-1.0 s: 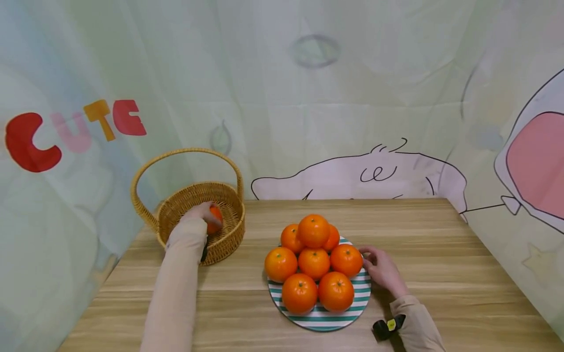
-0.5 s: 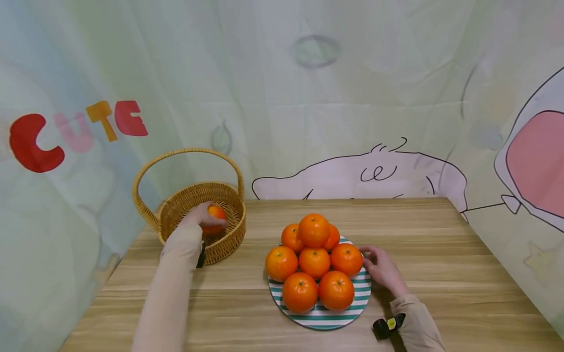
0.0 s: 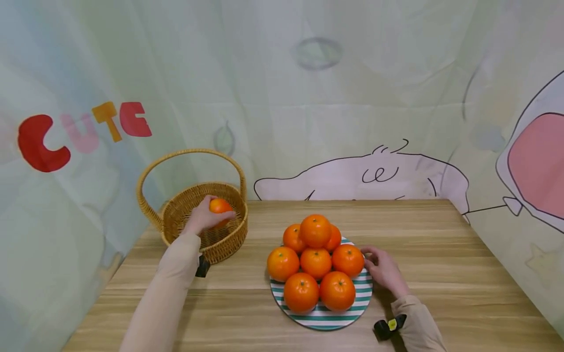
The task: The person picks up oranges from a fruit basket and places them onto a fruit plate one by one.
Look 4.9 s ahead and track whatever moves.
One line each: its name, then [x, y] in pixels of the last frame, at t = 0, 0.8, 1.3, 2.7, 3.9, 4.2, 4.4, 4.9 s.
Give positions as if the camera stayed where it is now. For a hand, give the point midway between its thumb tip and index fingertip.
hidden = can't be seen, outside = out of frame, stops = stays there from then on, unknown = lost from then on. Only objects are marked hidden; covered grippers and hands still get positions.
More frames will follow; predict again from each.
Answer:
orange: [219, 211] [226, 212] [235, 220] [280, 240] [306, 255] [311, 258] [313, 259] [315, 261]
left hand: [217, 206] [217, 205] [228, 215] [276, 236] [301, 250] [303, 254] [305, 255] [309, 256]

